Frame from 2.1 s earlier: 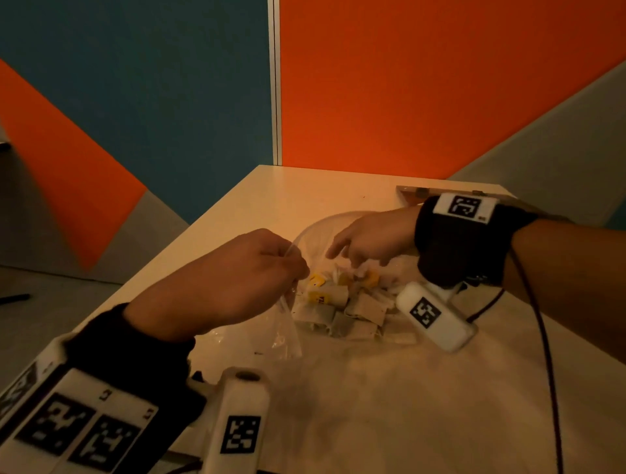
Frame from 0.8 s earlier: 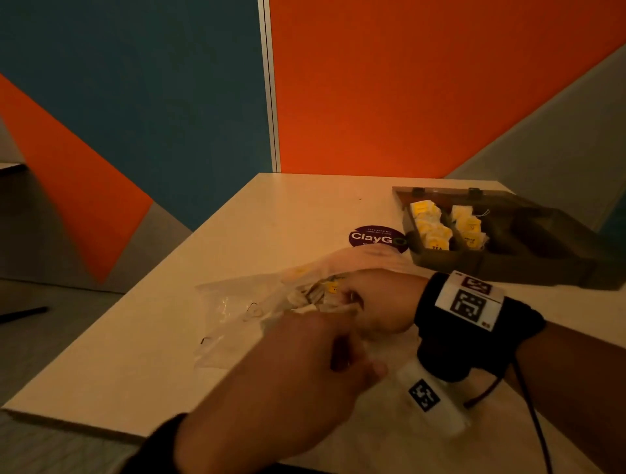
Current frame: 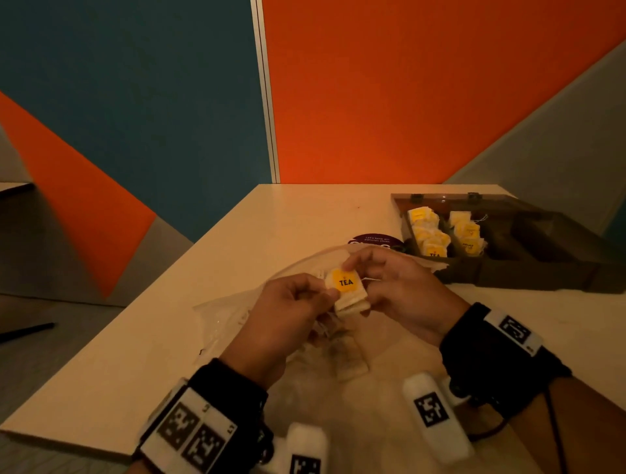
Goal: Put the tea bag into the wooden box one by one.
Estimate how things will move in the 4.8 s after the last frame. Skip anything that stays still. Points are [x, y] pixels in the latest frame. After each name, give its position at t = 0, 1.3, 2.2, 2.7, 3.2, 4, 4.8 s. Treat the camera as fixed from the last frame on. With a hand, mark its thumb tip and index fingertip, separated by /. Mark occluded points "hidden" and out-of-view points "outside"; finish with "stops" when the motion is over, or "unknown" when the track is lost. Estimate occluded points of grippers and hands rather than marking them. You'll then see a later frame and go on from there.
tea bag with yellow tag: [348, 290] [334, 292] [338, 314] [346, 301] [346, 303] [343, 305] [485, 236]
left hand: [336, 290]/[338, 302] [328, 278]/[331, 292] [339, 297]/[345, 299] [348, 285]/[345, 298] [343, 291]/[335, 298] [342, 294]/[328, 284] [313, 264]/[328, 238]
right hand: [361, 294]/[345, 275] [360, 291]/[351, 294] [358, 314]/[341, 300] [360, 299]/[360, 293] [351, 296]/[358, 289] [341, 299]/[336, 288] [478, 238]/[486, 240]

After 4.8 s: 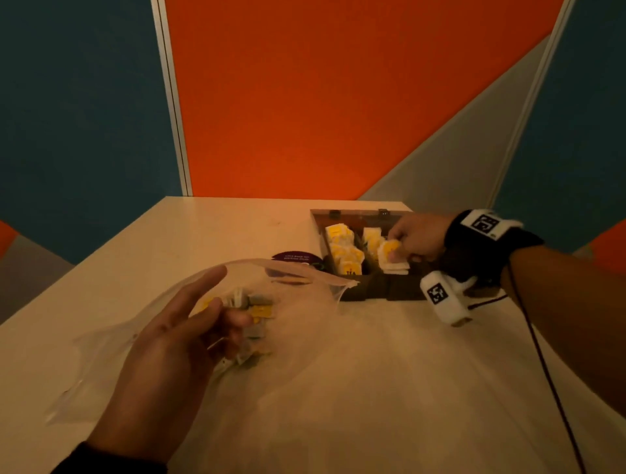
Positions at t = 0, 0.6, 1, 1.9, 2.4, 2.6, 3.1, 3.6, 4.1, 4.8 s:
clear plastic zip bag: [235, 337] [235, 337] [235, 337] [235, 337] [211, 307] [208, 324] [193, 346] [197, 393] [203, 381] [203, 381]
tea bag with yellow tag: [393, 256] [381, 254] [392, 265] stops
small bunch of tea bags with yellow tags: hidden hidden hidden hidden hidden hidden [233, 349] [250, 348] [239, 345] [235, 337]
left hand: [218, 299]/[236, 267] [217, 312]/[231, 264] [204, 311]/[221, 268] [186, 348]/[175, 304] [142, 261]/[132, 281] [146, 272]/[131, 295] [142, 301]/[119, 320] [209, 343]/[172, 349] [270, 352]/[231, 353] [203, 365]/[225, 347]
right hand: [388, 256]/[395, 258] [380, 262]/[381, 247] [382, 239]/[385, 234] [213, 385]/[210, 321] [152, 393]/[167, 350] [170, 352]/[186, 327] [236, 368]/[226, 343] [234, 347]/[229, 319] [242, 341]/[237, 320] [259, 305]/[230, 325]

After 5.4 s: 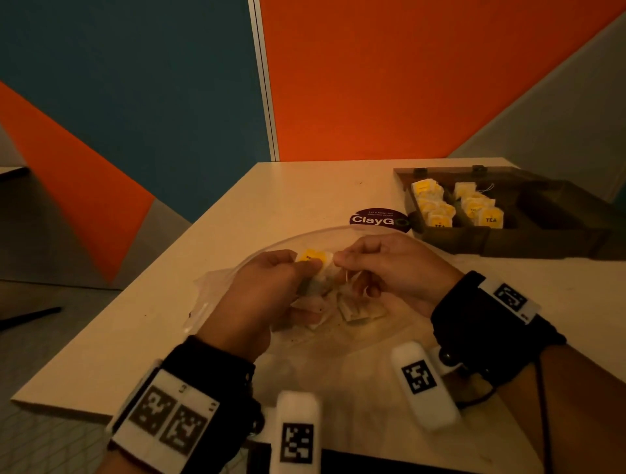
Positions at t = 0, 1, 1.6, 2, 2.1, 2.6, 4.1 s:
small bunch of tea bags with yellow tags: [319, 270] [331, 284] [318, 277] [317, 276] [318, 276] [314, 274] [461, 200]
left hand: [322, 260]/[323, 271] [323, 266]/[333, 280] [320, 271]/[317, 274] [316, 268]/[316, 271] [316, 268]/[316, 269] [313, 261]/[314, 265] [315, 243]/[318, 216]
right hand: [335, 260]/[334, 265] [338, 275]/[338, 257] [366, 304]/[349, 288] [364, 297]/[365, 299] [358, 286]/[374, 296] [349, 287]/[344, 291] [457, 189]/[464, 199]

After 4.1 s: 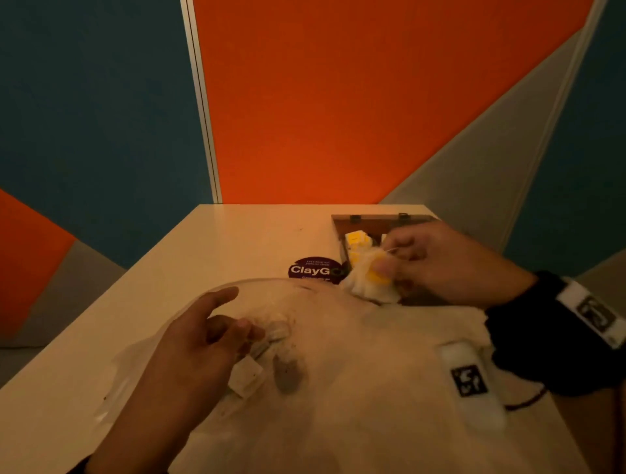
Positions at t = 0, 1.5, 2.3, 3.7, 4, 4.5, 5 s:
small bunch of tea bags with yellow tags: [373, 276] [402, 271] [410, 276] stops
tea bag with yellow tag: hidden hidden hidden [255, 332] [252, 328] [258, 322] [260, 320]
left hand: [244, 317]/[247, 288] [253, 300]/[242, 267] [227, 305]/[231, 268] [225, 343]/[224, 298] [236, 340]/[243, 304] [249, 316]/[252, 309] [256, 329]/[251, 302]
right hand: [370, 264]/[376, 273] [417, 278]/[408, 276] [386, 257]/[384, 236] [260, 334]/[249, 318] [259, 324]/[250, 317] [260, 313]/[258, 309] [274, 308]/[264, 289]

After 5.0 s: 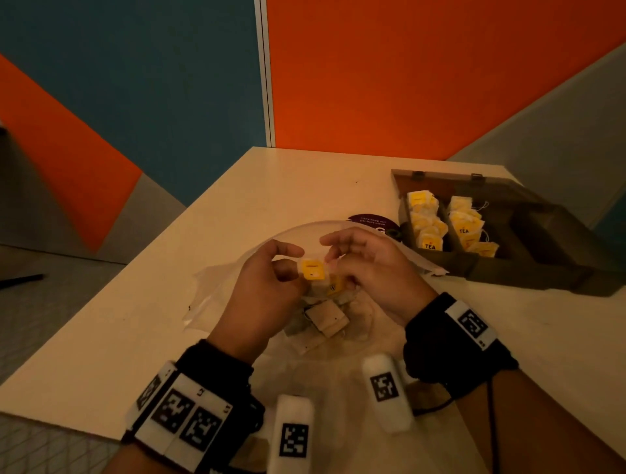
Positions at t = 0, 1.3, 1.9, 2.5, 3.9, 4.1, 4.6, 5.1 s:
tea bag with yellow tag: [314, 276] [304, 270] [325, 279] [333, 275] [496, 208] stops
left hand: [309, 284]/[307, 256] [302, 264]/[305, 272] [310, 272]/[322, 271] [327, 267]/[338, 278] [285, 267]/[274, 287] [303, 252]/[324, 221] [283, 259]/[295, 210] [283, 271]/[280, 228]
right hand: [329, 265]/[321, 244] [324, 270]/[335, 272] [328, 269]/[334, 269] [327, 269]/[325, 250] [503, 203]/[501, 199] [502, 159]/[501, 158] [339, 298]/[325, 293] [316, 305]/[308, 287]

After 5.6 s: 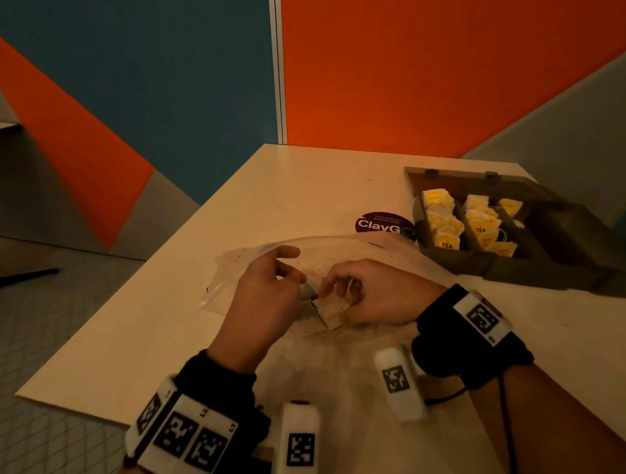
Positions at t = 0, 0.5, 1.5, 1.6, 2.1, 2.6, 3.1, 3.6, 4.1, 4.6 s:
tea bag with yellow tag: [331, 309] [341, 278] [311, 274] [311, 274] [312, 280] [335, 282] [339, 292] [343, 284] [548, 195] [522, 223]
left hand: [294, 271]/[304, 247] [326, 265]/[324, 262] [301, 258]/[313, 265] [302, 259]/[313, 266] [301, 263]/[317, 269] [320, 266]/[331, 275] [329, 262]/[340, 286] [346, 273]/[340, 284] [334, 267]/[338, 269] [342, 256]/[324, 255]
right hand: [334, 321]/[318, 297] [339, 276]/[342, 289] [341, 305]/[334, 300] [351, 308]/[335, 297] [334, 314]/[329, 313] [339, 282]/[343, 280] [340, 291]/[333, 272] [340, 288]/[341, 291] [552, 198]/[549, 196] [525, 226]/[523, 219]

